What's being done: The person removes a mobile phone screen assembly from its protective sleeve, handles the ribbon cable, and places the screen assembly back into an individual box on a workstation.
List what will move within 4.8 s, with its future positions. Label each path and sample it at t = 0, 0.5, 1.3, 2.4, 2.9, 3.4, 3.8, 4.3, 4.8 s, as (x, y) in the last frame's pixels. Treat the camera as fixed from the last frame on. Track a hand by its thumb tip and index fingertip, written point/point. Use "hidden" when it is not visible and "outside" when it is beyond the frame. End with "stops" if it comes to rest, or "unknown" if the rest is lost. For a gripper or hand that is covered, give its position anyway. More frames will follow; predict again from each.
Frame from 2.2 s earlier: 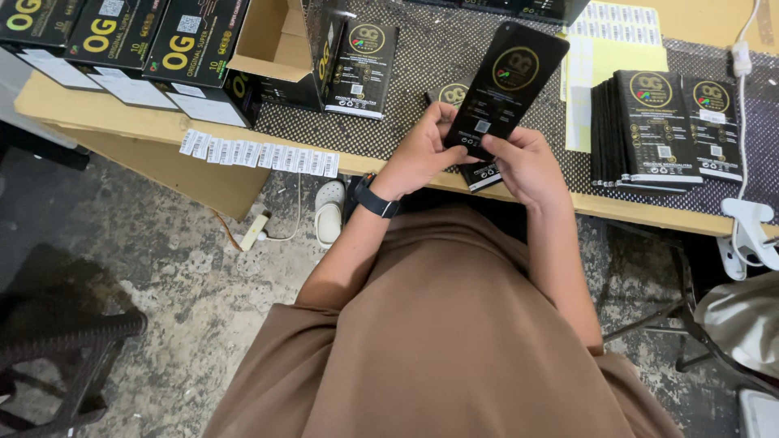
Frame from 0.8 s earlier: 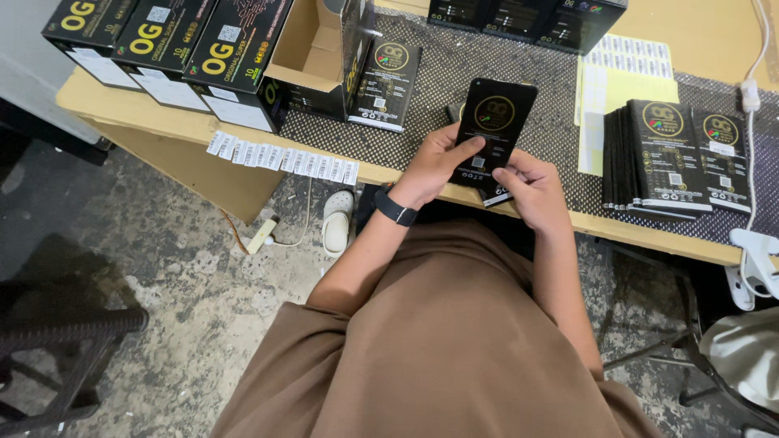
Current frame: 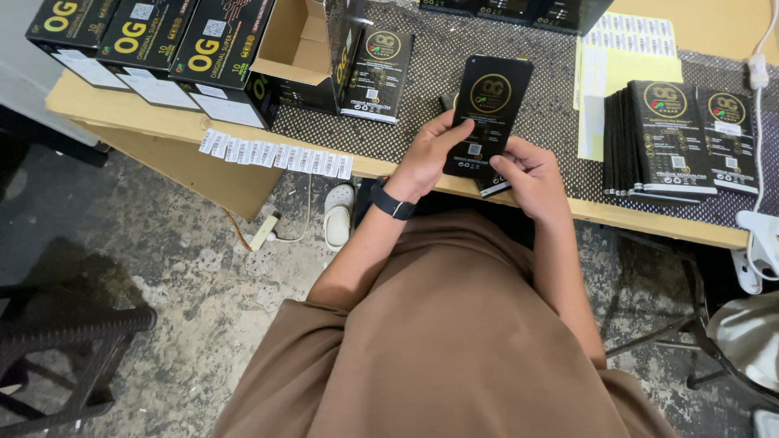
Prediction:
phone screen assembly with orange ribbon cable: (487, 117) (487, 117) (509, 111) (509, 118) (435, 124) (414, 125) (450, 121) (464, 124) (464, 122)
black OG protective sleeve: (482, 170) (482, 170) (482, 170) (482, 170) (529, 172) (479, 148) (445, 119) (450, 117) (455, 115)
left hand: (472, 120)/(481, 109) (474, 122)/(481, 102) (448, 113)/(459, 83) (467, 213)/(458, 178) (446, 224)/(458, 170) (431, 219)/(448, 154) (455, 223)/(464, 159) (437, 225)/(442, 193) (456, 222)/(479, 161)
right hand: (491, 159)/(485, 141) (492, 160)/(486, 142) (501, 155)/(501, 132) (462, 152)/(461, 138) (392, 178)/(396, 178) (472, 169)/(494, 151) (514, 161)/(519, 131) (483, 195)/(479, 131) (513, 124)/(494, 145)

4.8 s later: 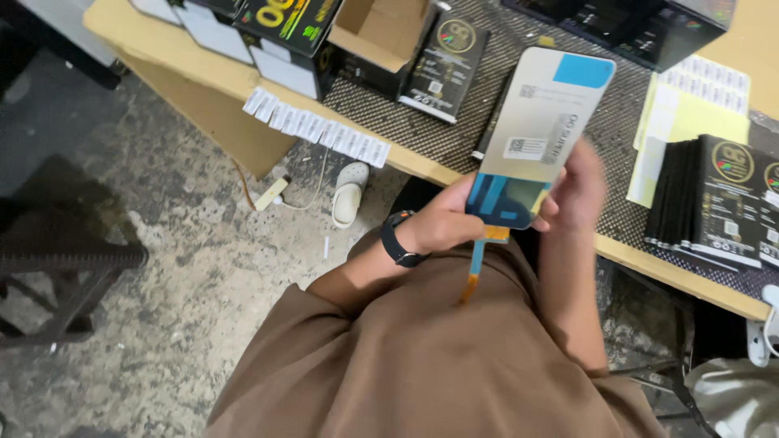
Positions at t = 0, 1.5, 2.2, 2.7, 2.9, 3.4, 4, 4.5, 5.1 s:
phone screen assembly with orange ribbon cable: (540, 139) (569, 161) (523, 114) (609, 134) (614, 149) (669, 160) (671, 169) (644, 179) (645, 171)
black OG protective sleeve: (493, 122) (493, 122) (493, 122) (493, 122) (493, 122) (507, 155) (506, 155) (547, 177) (579, 176)
left hand: (506, 238)/(545, 181) (517, 215)/(561, 194) (502, 174)/(524, 142) (553, 187)/(590, 120) (564, 204)/(589, 130) (524, 182)/(504, 174) (519, 198)/(551, 127) (557, 225)/(592, 141) (599, 223)/(622, 133)
right hand: (577, 146)/(552, 164) (569, 131)/(717, 86) (543, 188)/(574, 146) (564, 183)/(576, 145) (574, 175)/(579, 157) (626, 178)/(638, 173) (632, 189)/(649, 185) (619, 209)/(621, 189) (589, 231)/(630, 177)

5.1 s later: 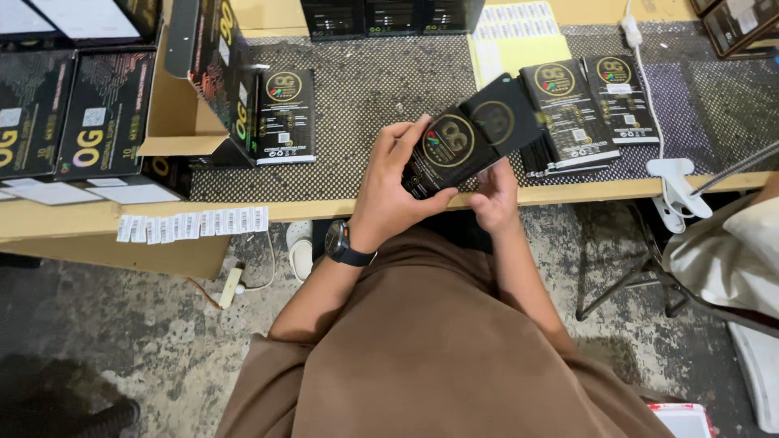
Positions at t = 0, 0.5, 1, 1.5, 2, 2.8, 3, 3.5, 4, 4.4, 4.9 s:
black OG protective sleeve: (441, 156) (467, 113) (562, 107) (568, 117) (565, 109) stops
black OG protective sleeve: (285, 116) (285, 116) (285, 116) (285, 116) (285, 116) (284, 118) (298, 123) (386, 163) (397, 158) (399, 167) (401, 176)
left hand: (456, 194)/(426, 114) (485, 162)/(440, 79) (545, 193)/(525, 97) (563, 191)/(554, 128) (562, 201)/(555, 137) (359, 171)/(321, 134) (366, 178)/(333, 143) (383, 191)/(362, 144) (391, 199)/(369, 128) (388, 201)/(372, 141) (392, 203)/(375, 149)
right hand: (470, 198)/(482, 136) (449, 205)/(458, 168) (570, 172)/(599, 124) (607, 136)/(614, 105) (595, 129)/(600, 106) (459, 167)/(451, 152) (441, 173)/(434, 159) (450, 157)/(448, 142) (453, 154)/(453, 152) (456, 162)/(457, 158) (447, 176)/(438, 170)

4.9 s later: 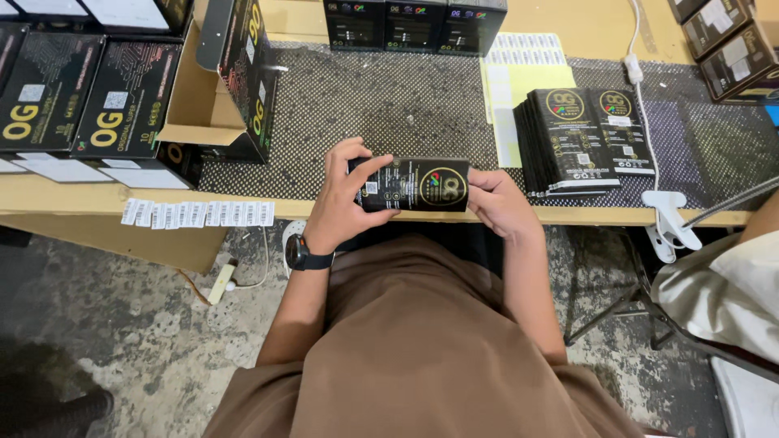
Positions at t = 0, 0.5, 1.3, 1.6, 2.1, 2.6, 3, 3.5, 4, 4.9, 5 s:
black OG protective sleeve: (411, 185) (394, 160) (346, 120) (320, 110) (369, 132) (372, 137) (408, 148) stops
phone screen assembly with orange ribbon cable: hidden (468, 165) (471, 130) (469, 130) (469, 131) (467, 135) (472, 147) (458, 167) (401, 109) (402, 109) (409, 107)
left hand: (402, 210)/(391, 156) (385, 188)/(359, 136) (355, 159)/(332, 146) (347, 159)/(337, 136) (367, 170)/(374, 165) (384, 184)/(378, 163) (412, 201)/(409, 172) (416, 211)/(442, 161) (407, 184)/(385, 113) (403, 169)/(385, 115) (404, 165)/(390, 114)
right hand: (456, 189)/(448, 182) (498, 169)/(483, 156) (506, 155)/(498, 143) (505, 154)/(498, 143) (506, 156)/(496, 144) (506, 157)/(496, 146) (512, 157)/(503, 144) (489, 130)/(487, 143) (424, 186)/(414, 184) (396, 185)/(398, 185) (395, 185)/(397, 182)

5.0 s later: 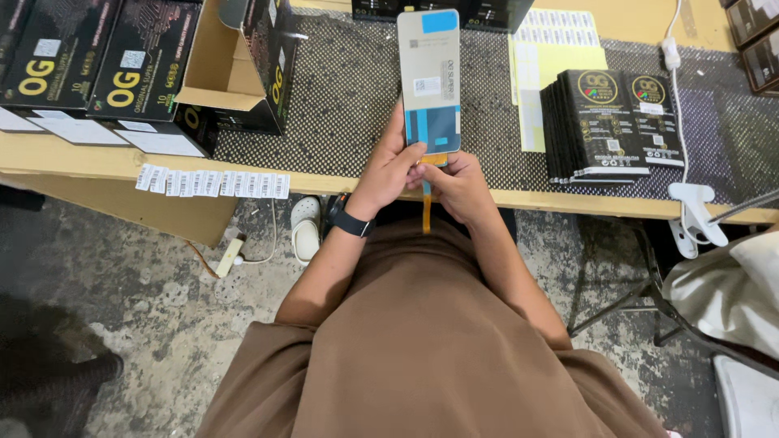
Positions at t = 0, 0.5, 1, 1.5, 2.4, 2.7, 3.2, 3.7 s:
phone screen assembly with orange ribbon cable: (431, 83) (428, 80) (427, 83) (424, 84) (425, 82) (425, 83) (422, 84) (397, 70)
left hand: (422, 144)/(411, 90) (414, 139)/(419, 105) (416, 144)/(421, 107) (412, 141)/(412, 103) (414, 140)/(413, 99) (414, 139)/(412, 98) (400, 141)/(393, 102) (394, 134)/(378, 95)
right hand: (411, 165)/(413, 162) (406, 158)/(409, 158) (410, 161)/(413, 163) (409, 166)/(408, 161) (414, 164)/(412, 161) (431, 154)/(421, 159) (414, 168)/(411, 167) (421, 216)/(437, 165)

